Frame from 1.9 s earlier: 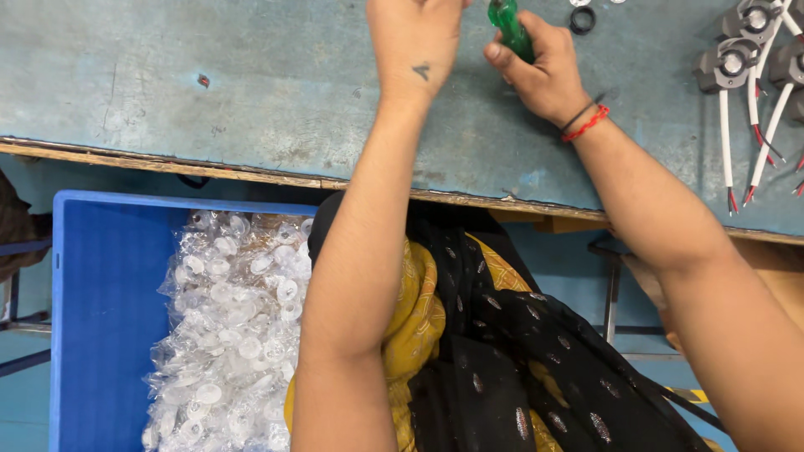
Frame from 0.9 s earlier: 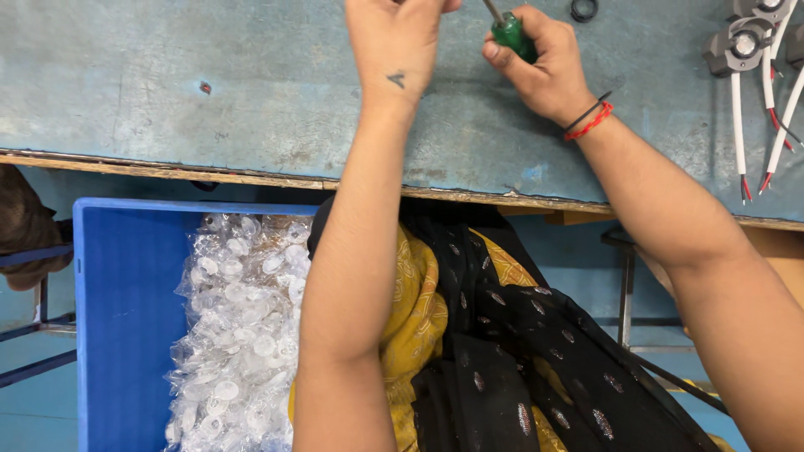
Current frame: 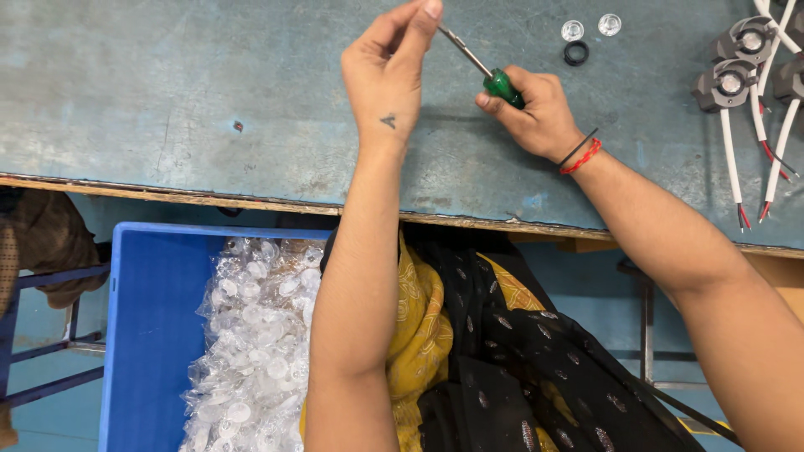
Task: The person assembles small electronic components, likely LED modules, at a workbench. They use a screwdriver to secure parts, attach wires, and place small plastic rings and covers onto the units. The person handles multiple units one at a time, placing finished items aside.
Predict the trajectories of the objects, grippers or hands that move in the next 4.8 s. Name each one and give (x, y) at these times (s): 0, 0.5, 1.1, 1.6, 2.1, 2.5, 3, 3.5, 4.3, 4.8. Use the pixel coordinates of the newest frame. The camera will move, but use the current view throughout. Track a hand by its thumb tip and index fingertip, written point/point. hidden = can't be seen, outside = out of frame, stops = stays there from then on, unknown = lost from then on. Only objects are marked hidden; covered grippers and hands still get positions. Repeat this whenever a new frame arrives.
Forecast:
green-handled screwdriver: (487, 73) (490, 69) (487, 75) (487, 76) (483, 75) (480, 101) (492, 103) (495, 110) (476, 118) (469, 116)
black plastic ring: hidden hidden outside outside outside outside outside (534, 6) (506, 50) (506, 50)
clear round lens: (609, 24) (609, 24) (609, 24) (609, 24) (609, 24) (609, 24) (609, 24) (559, 41) (568, 59) (556, 77)
left hand: (429, 8)/(432, 1) (453, 27)/(447, 21) (448, 26)/(441, 20) (429, 17)/(424, 16) (407, 3)/(406, 4) (421, 12)/outside (503, 146)/(503, 85) (536, 185)/(506, 140) (485, 147)/(475, 112) (482, 146)/(468, 112)
right hand: (479, 99)/(500, 101) (481, 97)/(503, 101) (477, 101)/(498, 104) (478, 101)/(499, 105) (477, 102)/(498, 103) (499, 113)/(517, 97) (581, 18)/(593, 2) (537, 47)/(536, 24) (566, 72)/(571, 50) (563, 77)/(559, 66)

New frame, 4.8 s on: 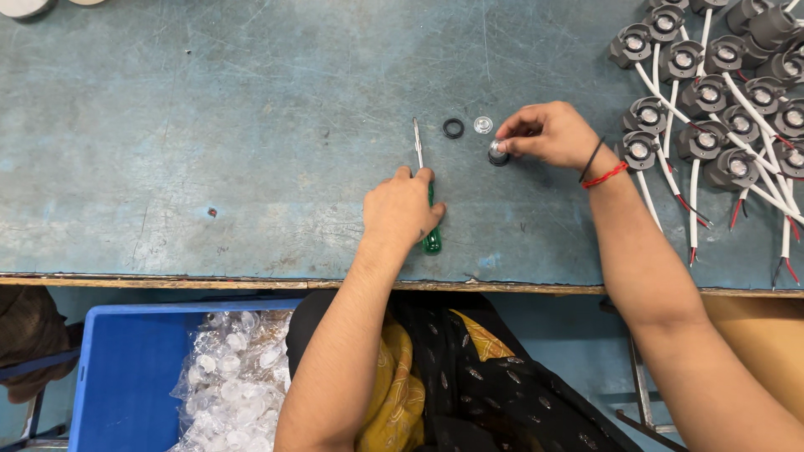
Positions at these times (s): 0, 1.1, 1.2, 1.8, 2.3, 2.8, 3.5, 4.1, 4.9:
black plastic ring: (498, 157) (498, 157) (498, 157) (497, 157) (500, 131) (494, 129) (509, 136) hidden hidden
black plastic ring: (454, 128) (454, 128) (454, 128) (454, 128) (454, 128) (454, 128) (454, 128) (454, 128) (488, 116)
clear round lens: (498, 148) (508, 128) (507, 129) (498, 130) (501, 130) (496, 127) (511, 134) hidden hidden
right hand: (505, 147)/(500, 138) (510, 132)/(517, 125) (511, 132)/(516, 124) (501, 171)/(504, 147) (504, 141)/(505, 120) (499, 140)/(498, 118) (510, 148)/(519, 126) (478, 132)/(476, 112) (491, 125)/(493, 118)

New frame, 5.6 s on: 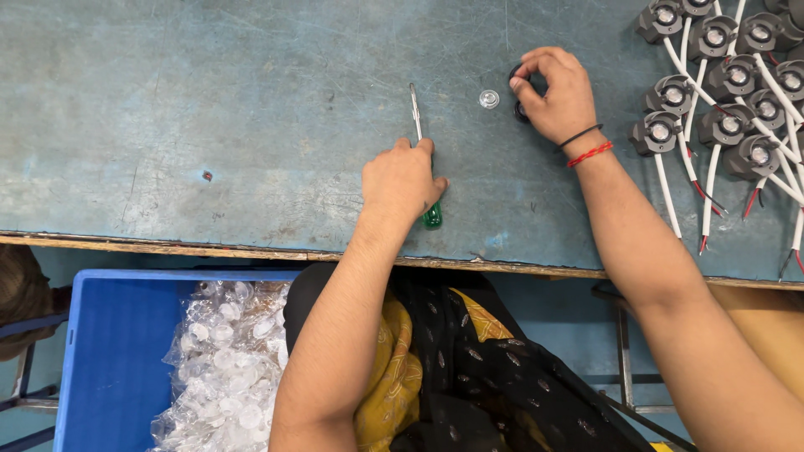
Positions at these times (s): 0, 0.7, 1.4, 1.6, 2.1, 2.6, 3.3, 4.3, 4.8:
black plastic ring: (519, 75) (515, 75) (511, 75) (510, 77) (494, 103) (496, 104) (494, 103) (475, 124) (474, 123)
clear round lens: (489, 98) (491, 104) (493, 105) (493, 105) (494, 103) (496, 103) (494, 103) (474, 129) (474, 126)
left hand: (444, 187)/(425, 157) (442, 188)/(424, 157) (444, 187)/(425, 156) (444, 187)/(425, 157) (443, 188)/(424, 157) (443, 188)/(425, 157) (441, 187)/(423, 154) (476, 125)/(467, 111) (467, 122)/(467, 120)
right hand: (516, 82)/(523, 75) (486, 119)/(499, 109) (516, 93)/(526, 67) (510, 91)/(520, 70) (496, 118)/(500, 96) (497, 119)/(501, 95) (496, 119)/(506, 95) (480, 129)/(476, 115) (492, 127)/(484, 112)

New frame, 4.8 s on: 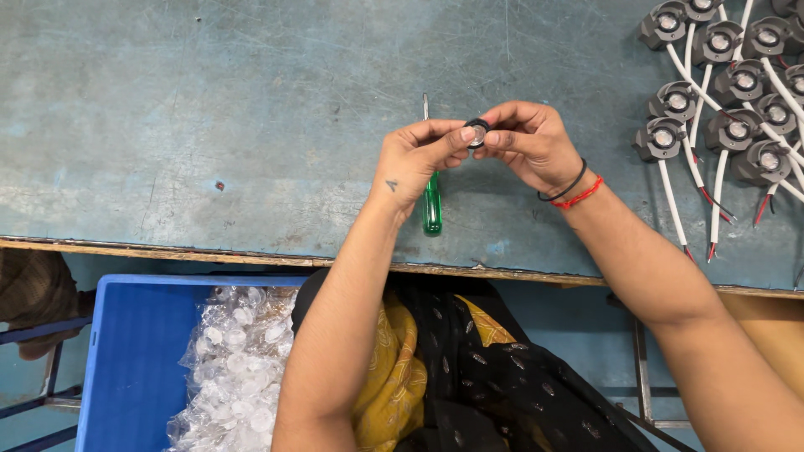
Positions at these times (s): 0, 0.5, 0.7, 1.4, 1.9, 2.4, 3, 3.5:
black plastic ring: (476, 133) (474, 124) (475, 125) (473, 125) (473, 128) (466, 135) (464, 136) (458, 138)
clear round lens: (476, 136) (474, 124) (475, 125) (473, 125) (473, 128) (466, 135) (464, 136) (459, 138)
left hand: (468, 132)/(469, 129) (458, 122)/(467, 125) (458, 125)/(466, 125) (468, 137)/(470, 105) (469, 142)/(472, 110) (469, 151)/(468, 118) (464, 150)/(466, 119) (463, 153)/(460, 119)
right hand: (494, 136)/(486, 122) (494, 125)/(484, 114) (495, 123)/(483, 112) (483, 140)/(495, 128) (482, 138)/(483, 119) (477, 145)/(479, 132) (476, 148)/(473, 128) (469, 146)/(462, 144)

